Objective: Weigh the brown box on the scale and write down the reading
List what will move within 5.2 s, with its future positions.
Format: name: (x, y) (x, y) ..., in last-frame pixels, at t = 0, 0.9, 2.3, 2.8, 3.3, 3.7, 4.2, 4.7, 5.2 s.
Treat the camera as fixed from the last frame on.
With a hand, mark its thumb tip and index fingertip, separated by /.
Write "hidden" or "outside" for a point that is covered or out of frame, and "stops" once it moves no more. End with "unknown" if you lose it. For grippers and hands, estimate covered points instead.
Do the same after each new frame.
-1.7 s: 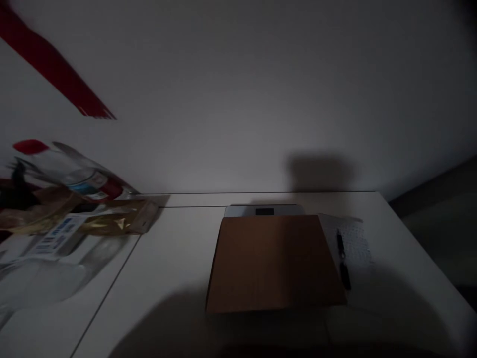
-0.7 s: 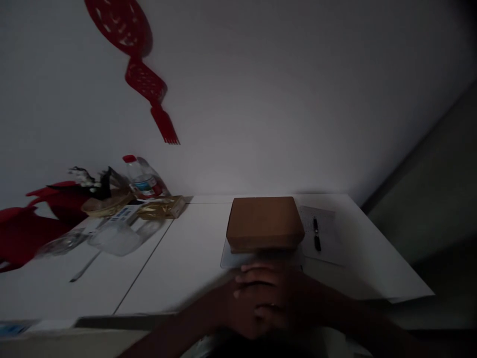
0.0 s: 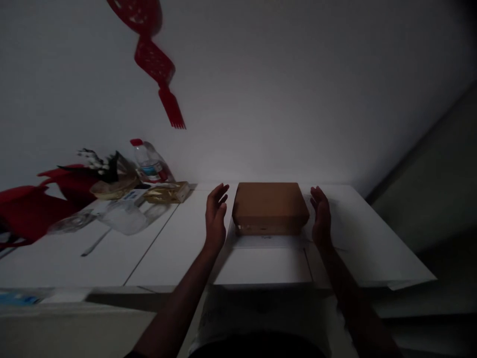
brown cardboard box: (271, 207) (271, 205) (233, 197) (189, 209) (182, 220) stops
left hand: (226, 202)/(222, 186) (235, 211)/(238, 197) (188, 213)/(191, 194) (132, 235)/(133, 212) (122, 249)/(123, 229) (125, 250)/(127, 230) (127, 252)/(127, 232) (148, 232)/(134, 207) (283, 238)/(301, 226)
right hand: (322, 203)/(316, 188) (310, 211)/(298, 203) (266, 193)/(257, 189) (216, 202)/(216, 188) (206, 210)/(204, 198) (207, 211)/(206, 199) (204, 212)/(206, 199) (230, 191)/(229, 200) (297, 196)/(297, 207)

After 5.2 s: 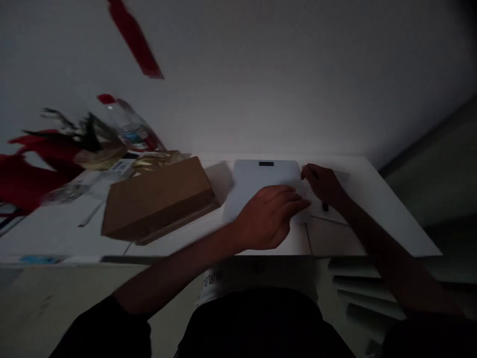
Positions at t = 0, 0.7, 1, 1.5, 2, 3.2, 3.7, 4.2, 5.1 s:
black pen: (325, 204) (325, 204) (326, 193) (351, 186) (356, 187) (348, 187) (350, 187) (352, 187) (345, 187)
left hand: (285, 216)/(308, 204) (341, 250)/(350, 245) (338, 251)/(346, 244) (335, 248)/(347, 235) (333, 245)/(345, 234) (334, 245)/(342, 235) stops
right hand: (303, 168)/(303, 180) (329, 193)/(321, 189) (329, 191)/(323, 188) (338, 175)/(332, 181) (335, 176)/(334, 188) (322, 184)/(328, 193) (326, 181)/(331, 192) (326, 183)/(331, 193) (323, 184)/(328, 193)

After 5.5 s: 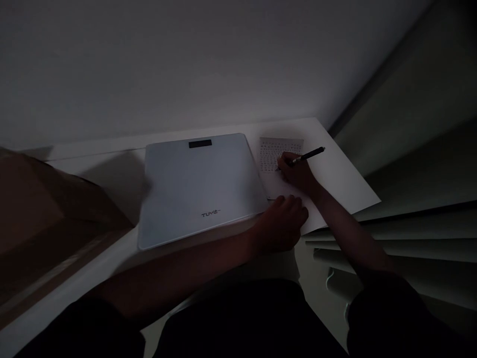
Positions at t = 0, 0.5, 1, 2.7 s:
black pen: (301, 158) (302, 158) (302, 157) (289, 172)
left hand: (297, 225)/(302, 213) (297, 225)/(302, 214) (296, 225)/(302, 214) (278, 256)/(286, 241)
right hand: (278, 159)/(284, 169) (279, 158)/(285, 168) (280, 159)/(285, 169) (292, 160)/(283, 154)

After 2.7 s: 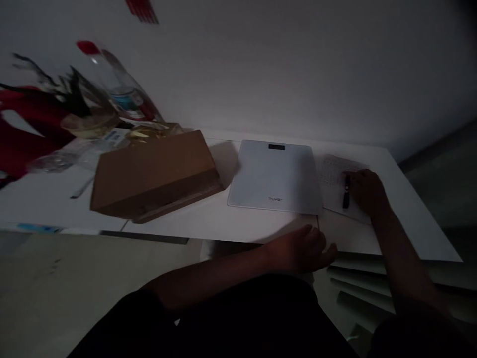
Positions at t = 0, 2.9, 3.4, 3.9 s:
brown cardboard box: (157, 175) (230, 148) (267, 154) (277, 162)
left hand: (323, 256)/(334, 246) (137, 156)/(155, 148) (216, 148)/(227, 139) (237, 154)/(245, 146)
right hand: (352, 180)/(342, 173) (256, 143)/(249, 144) (314, 152)/(298, 150) (329, 164)/(312, 157)

